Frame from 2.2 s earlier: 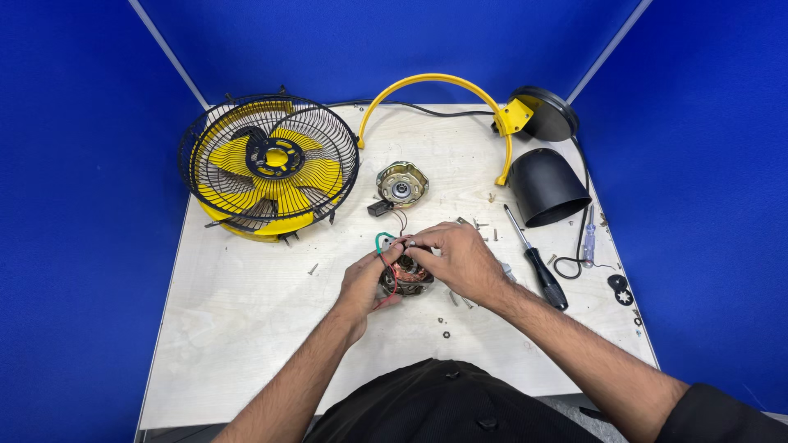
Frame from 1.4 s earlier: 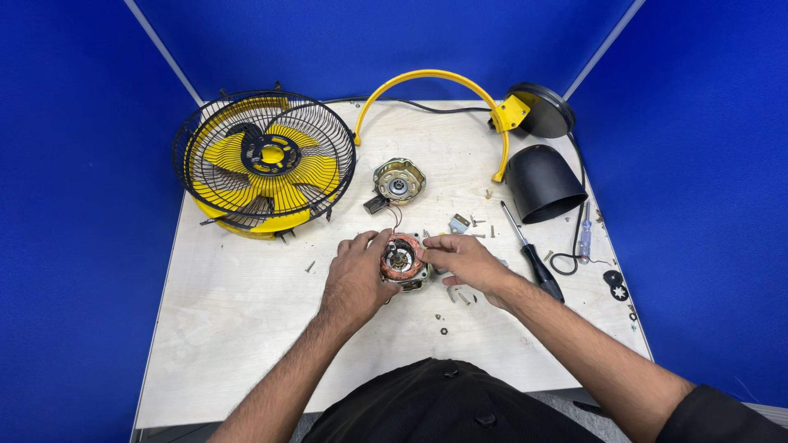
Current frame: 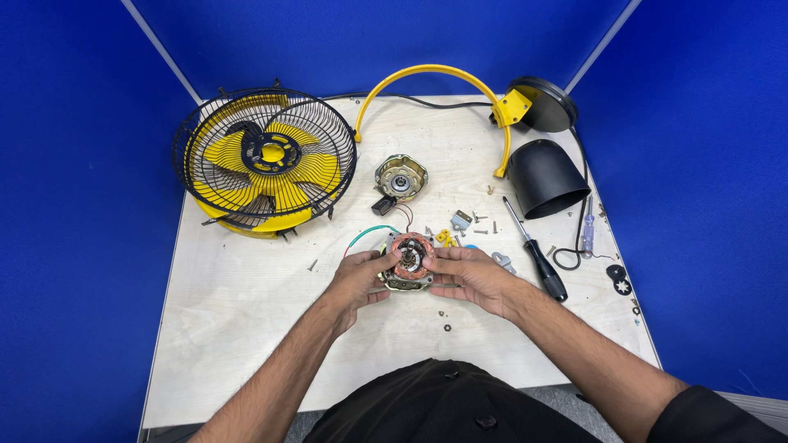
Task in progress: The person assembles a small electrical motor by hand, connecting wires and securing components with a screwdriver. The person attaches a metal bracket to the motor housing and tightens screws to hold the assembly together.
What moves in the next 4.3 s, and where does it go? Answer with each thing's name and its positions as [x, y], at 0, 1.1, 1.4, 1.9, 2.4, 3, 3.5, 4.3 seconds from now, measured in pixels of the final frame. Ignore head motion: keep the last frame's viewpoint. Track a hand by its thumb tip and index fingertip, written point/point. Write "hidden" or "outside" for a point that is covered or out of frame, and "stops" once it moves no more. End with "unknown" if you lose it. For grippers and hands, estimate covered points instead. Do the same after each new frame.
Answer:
copper-wound stator with wires: [409, 257] [412, 256] [408, 260] [411, 257] [410, 253] [402, 231] [403, 248] [406, 254]
left hand: [397, 251]/[395, 264] [406, 260]/[387, 269] [398, 267]/[370, 260] [403, 262]/[375, 253] [401, 257]/[377, 245] [391, 212]/[391, 224] [384, 230]/[389, 240] [387, 238]/[388, 245]
right hand: [426, 260]/[425, 257] [420, 255]/[422, 261] [413, 263]/[432, 256] [414, 262]/[430, 251] [414, 254]/[431, 244] [422, 215]/[415, 229] [418, 231]/[416, 240] [418, 237]/[418, 250]

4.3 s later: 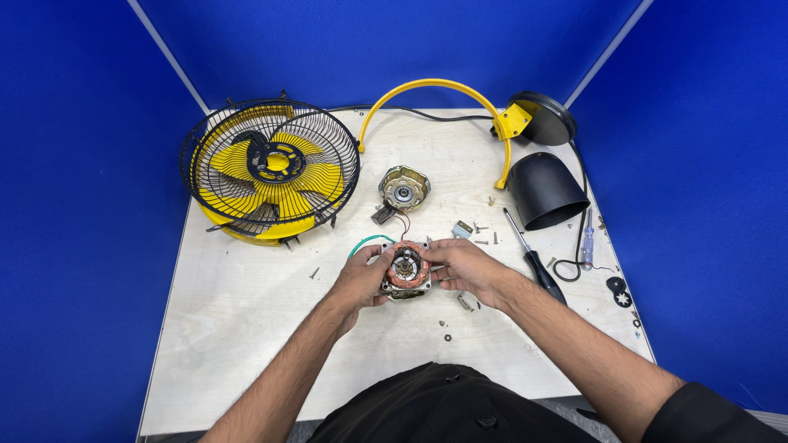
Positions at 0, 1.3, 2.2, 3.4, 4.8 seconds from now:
copper-wound stator with wires: [406, 266] [441, 204] [404, 239] [405, 261] [407, 270]
left hand: [388, 249]/[389, 257] [384, 208]/[390, 214] [392, 231]/[398, 248] [388, 250]/[393, 267] [393, 266]/[395, 273]
right hand: [419, 249]/[419, 262] [439, 199]/[447, 212] [400, 251]/[402, 248] [433, 242]/[435, 244] [424, 258]/[430, 253]

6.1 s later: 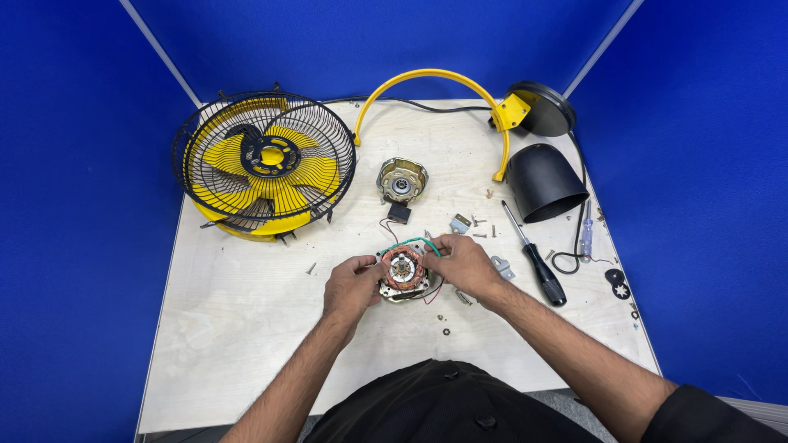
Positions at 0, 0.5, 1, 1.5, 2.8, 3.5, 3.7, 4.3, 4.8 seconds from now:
left hand: [385, 263]/[377, 264] [388, 265]/[378, 250] [390, 268]/[380, 253] [390, 265]/[383, 248] [391, 272]/[382, 257] [394, 276]/[387, 263] [404, 272]/[389, 256] [420, 301]/[383, 246] [399, 282]/[379, 274]
right hand: [423, 260]/[428, 255] [428, 254]/[423, 246] [427, 254]/[423, 256] [430, 262]/[425, 264] [429, 265]/[423, 261] [430, 270]/[425, 268] [432, 271]/[427, 268] [434, 260]/[428, 269] [450, 254]/[448, 258]

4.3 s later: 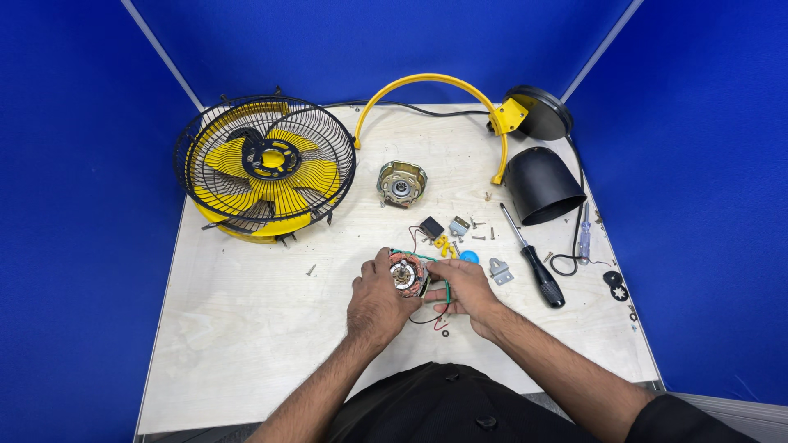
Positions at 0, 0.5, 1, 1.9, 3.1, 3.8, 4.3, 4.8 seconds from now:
slotted metal motor end cover: [401, 183] [401, 183] [401, 183] [401, 183] [399, 172] [410, 212] [420, 259] [417, 246]
left hand: [420, 306]/[382, 251] [398, 287]/[379, 278] [395, 279]/[383, 289] [394, 280]/[377, 276] [376, 261]/[373, 269] [393, 205]/[391, 211] [406, 251]/[394, 239] [400, 231]/[395, 231]
right hand: [433, 265]/[428, 274] [449, 259]/[448, 263] [479, 204]/[472, 208] [468, 242]/[474, 244] [416, 189]/[419, 194] [437, 196]/[431, 192] [441, 246]/[436, 237] [432, 225]/[429, 231]

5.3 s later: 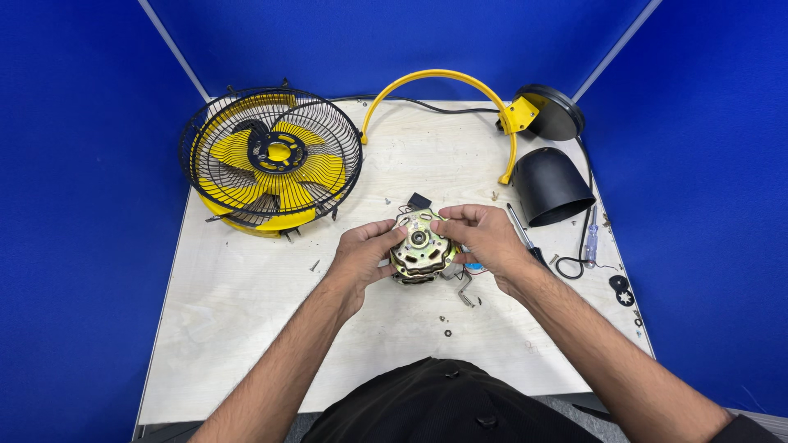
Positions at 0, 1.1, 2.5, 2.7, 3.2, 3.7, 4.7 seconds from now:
copper-wound stator with wires: [415, 277] hidden hidden hidden hidden hidden [425, 260]
metal motor housing with rotor: [415, 282] hidden hidden hidden hidden hidden [423, 247]
slotted metal motor end cover: [420, 245] [418, 251] [418, 257] [416, 257] [417, 258] [416, 258] [422, 283]
left hand: [403, 230]/[399, 228] [404, 243]/[402, 245] [403, 263]/[400, 237] [402, 264]/[398, 241] [403, 266]/[395, 243] [405, 264]/[401, 259] [405, 298]/[401, 257]
right hand: [436, 226]/[439, 223] [435, 247]/[437, 239] [433, 257]/[435, 241] [432, 256]/[435, 241] [433, 256]/[434, 240] [430, 258]/[429, 253] [453, 274]/[448, 263]

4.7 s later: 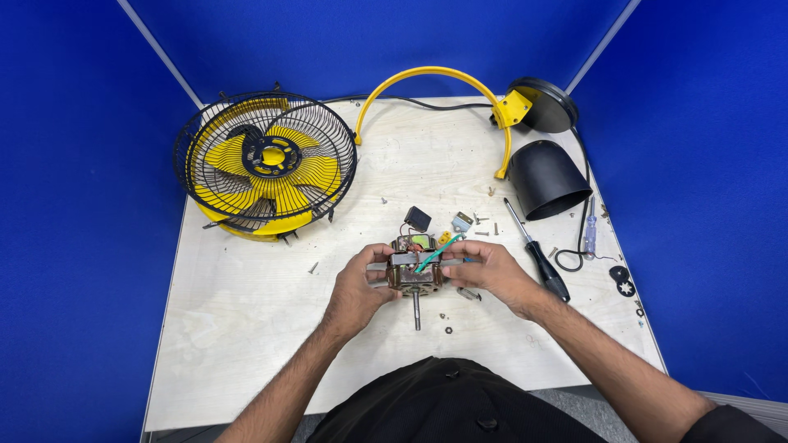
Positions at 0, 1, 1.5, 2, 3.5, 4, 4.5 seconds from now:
slotted metal motor end cover: [416, 279] [416, 283] [417, 284] [415, 283] [414, 274] [401, 261] [404, 262]
left hand: [400, 295]/[394, 254] [396, 271]/[396, 257] [395, 270]/[395, 255] [392, 268]/[392, 256] [389, 247]/[386, 243] [370, 247]/[379, 252] [379, 282]/[383, 283]
right hand: [446, 269]/[441, 258] [442, 275]/[451, 260] [441, 269]/[447, 263] [441, 268]/[449, 265] [441, 251]/[439, 246] [429, 245]/[424, 249] [432, 276]/[429, 281]

